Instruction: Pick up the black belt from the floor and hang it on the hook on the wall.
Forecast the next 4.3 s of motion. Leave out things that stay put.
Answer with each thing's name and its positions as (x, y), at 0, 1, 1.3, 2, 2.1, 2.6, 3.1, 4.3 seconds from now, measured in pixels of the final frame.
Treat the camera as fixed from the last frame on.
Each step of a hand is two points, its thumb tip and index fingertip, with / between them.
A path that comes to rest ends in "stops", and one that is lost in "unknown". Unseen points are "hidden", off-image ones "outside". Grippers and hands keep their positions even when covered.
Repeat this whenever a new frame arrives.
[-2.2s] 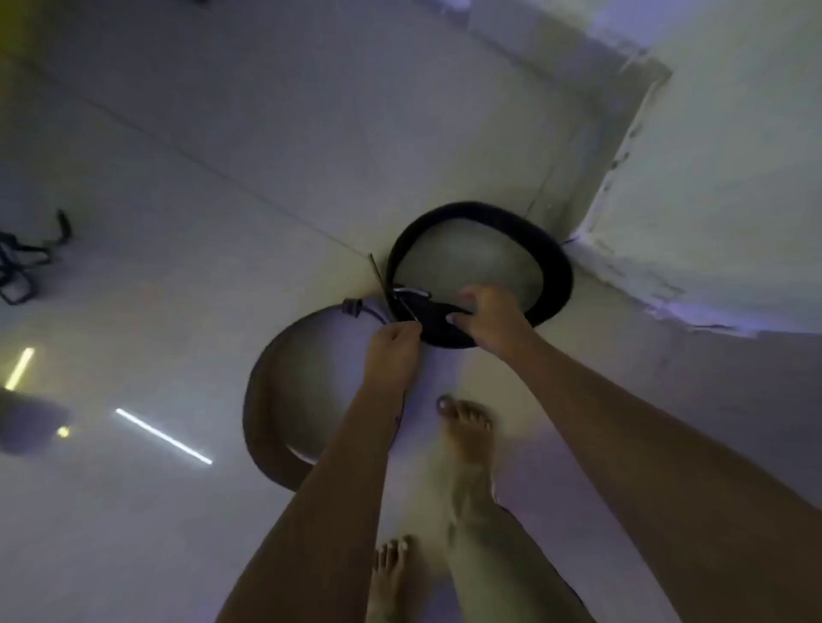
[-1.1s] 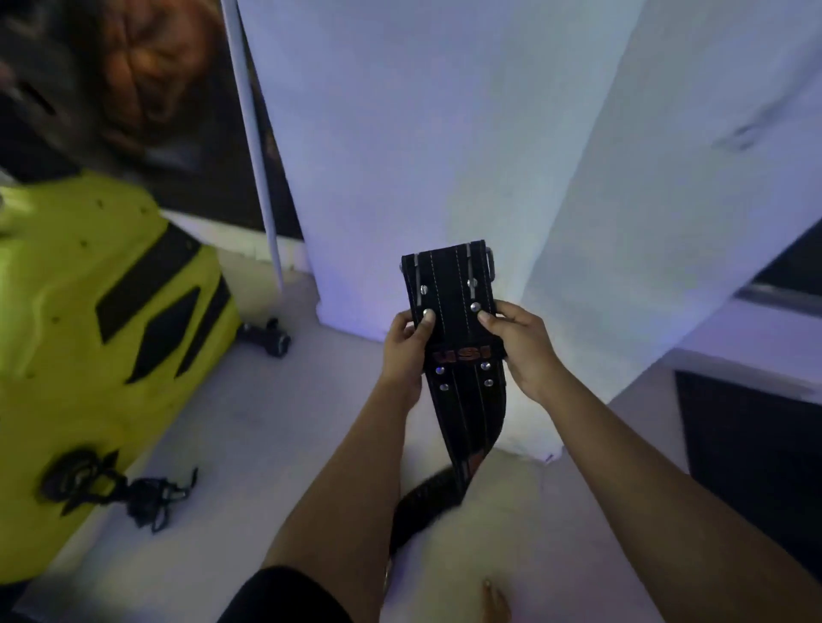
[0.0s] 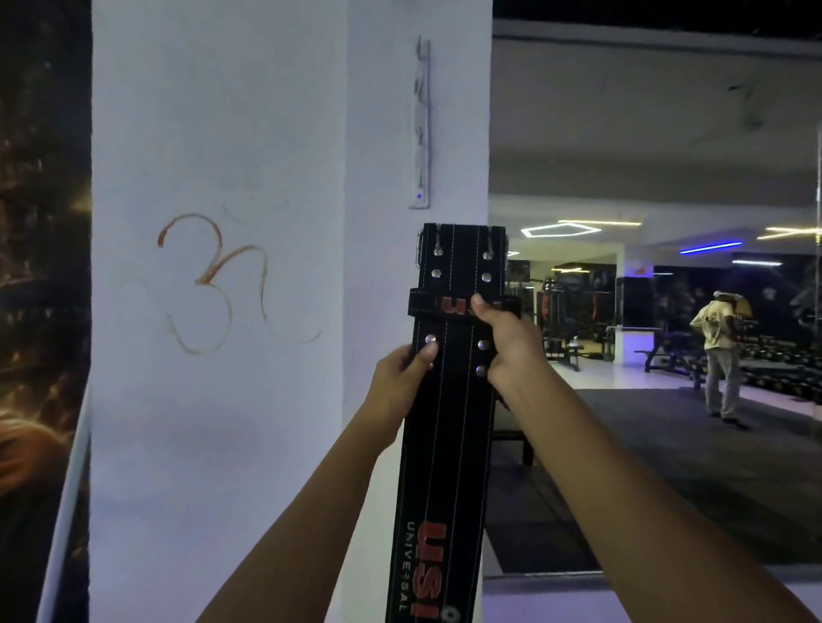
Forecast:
black USI weightlifting belt: (444, 482) (470, 442) (465, 438) (485, 478) (490, 486) (489, 462) (482, 453) (455, 492)
left hand: (434, 344)/(444, 350) (464, 444)/(468, 425) (456, 468)/(456, 455) (471, 287)/(468, 286) (478, 294)/(471, 291) (486, 270)/(477, 266) (467, 259)/(456, 255) (411, 233)/(441, 254)
right hand: (467, 298)/(475, 302) (482, 262)/(490, 252) (485, 256)/(498, 248) (491, 291)/(498, 280) (492, 309)/(500, 299) (494, 397)/(493, 392) (486, 433)/(488, 426) (468, 282)/(473, 278)

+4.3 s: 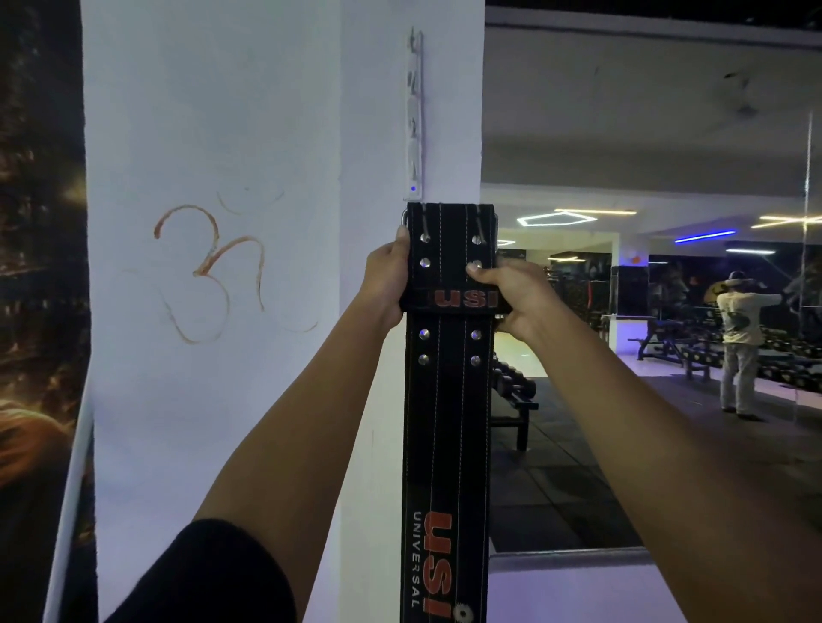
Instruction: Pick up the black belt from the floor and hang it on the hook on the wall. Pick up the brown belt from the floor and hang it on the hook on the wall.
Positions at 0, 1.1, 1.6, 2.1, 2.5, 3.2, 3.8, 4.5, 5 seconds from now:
black USI weightlifting belt: (446, 469) (412, 412) (419, 383) (425, 344) (417, 355) (415, 378) (408, 387) stops
left hand: (404, 226)/(433, 246) (400, 245)/(412, 249) (393, 220)/(405, 224) (391, 171)/(403, 174) (393, 187)/(401, 193) (395, 258)/(383, 249) (322, 480)/(327, 479) outside outside
right hand: (459, 273)/(463, 269) (454, 258)/(452, 263) (453, 218)/(445, 230) (444, 168)/(441, 185) (432, 196)/(435, 204) (448, 258)/(451, 273) (375, 480)/(376, 474) outside outside

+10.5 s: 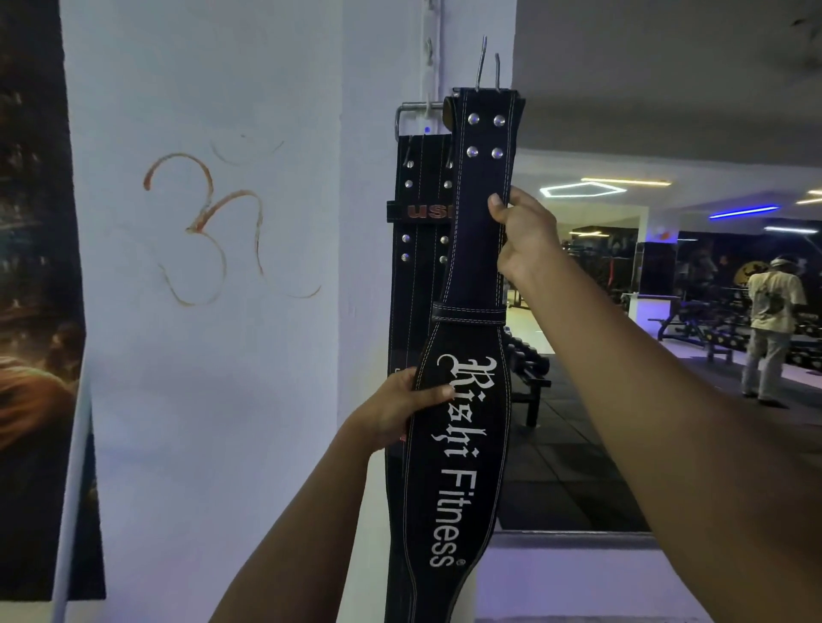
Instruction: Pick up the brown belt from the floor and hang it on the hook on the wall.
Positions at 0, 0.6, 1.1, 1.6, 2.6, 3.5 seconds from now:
brown Rishi Fitness leather belt: (460, 417) (469, 420) (465, 412) (476, 408) (441, 418) (440, 340)
left hand: (453, 391)/(455, 379) (474, 201)/(481, 201) (464, 182)/(476, 179) (466, 182)/(479, 180) (427, 119)/(431, 136) (420, 97)/(435, 106)
right hand: (484, 205)/(479, 185) (478, 261)/(495, 246) (476, 356)/(480, 364) (489, 313)/(504, 314) (462, 139)/(467, 147) (464, 94)/(454, 114)

